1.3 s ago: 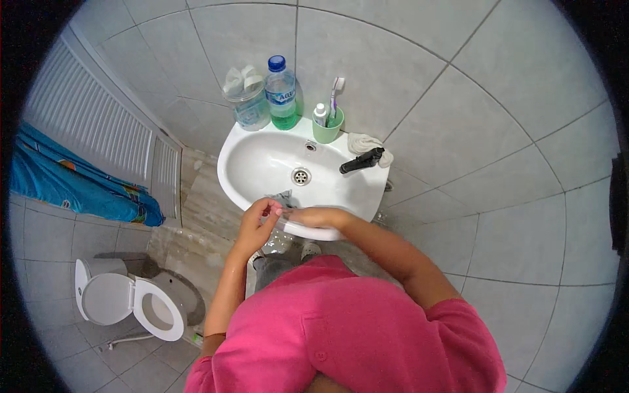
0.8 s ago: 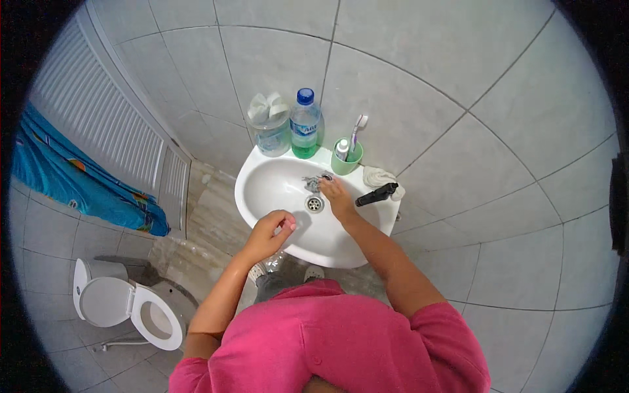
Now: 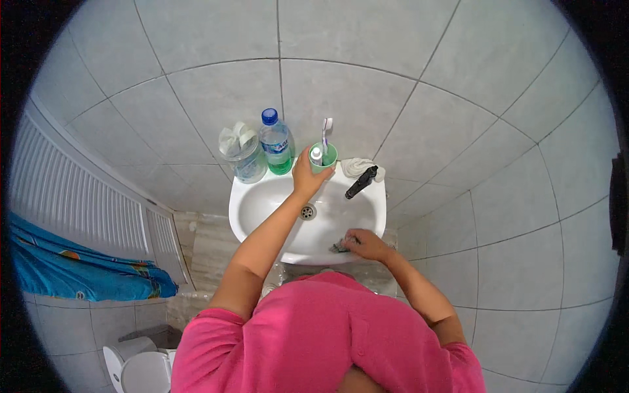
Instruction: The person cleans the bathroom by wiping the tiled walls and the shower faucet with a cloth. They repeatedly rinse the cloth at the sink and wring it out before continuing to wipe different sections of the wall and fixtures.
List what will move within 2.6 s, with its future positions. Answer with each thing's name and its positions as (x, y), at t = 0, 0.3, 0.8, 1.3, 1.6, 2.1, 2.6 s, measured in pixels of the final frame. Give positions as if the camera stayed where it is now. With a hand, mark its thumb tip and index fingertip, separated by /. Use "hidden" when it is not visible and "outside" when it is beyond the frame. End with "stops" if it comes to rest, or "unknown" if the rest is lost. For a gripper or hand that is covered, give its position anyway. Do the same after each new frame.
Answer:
green cup with toothbrush and toothpaste: (322, 159) (327, 173) (308, 179) (316, 178) (317, 175) (337, 190) (325, 188)
gray-green checkered cloth: (340, 247) (353, 174) (323, 199) (321, 212) (332, 207) (339, 194) (347, 176)
left hand: (332, 169)/(312, 148) (334, 186)/(320, 159) (320, 181)/(297, 155) (329, 192)/(301, 164) (332, 187)/(307, 161) (340, 192)/(326, 156) (339, 199)/(315, 165)
right hand: (348, 239)/(350, 238) (360, 181)/(354, 169) (331, 173)/(313, 168) (325, 187)/(306, 191) (347, 183)/(332, 184) (360, 163)/(340, 157) (348, 188)/(356, 161)

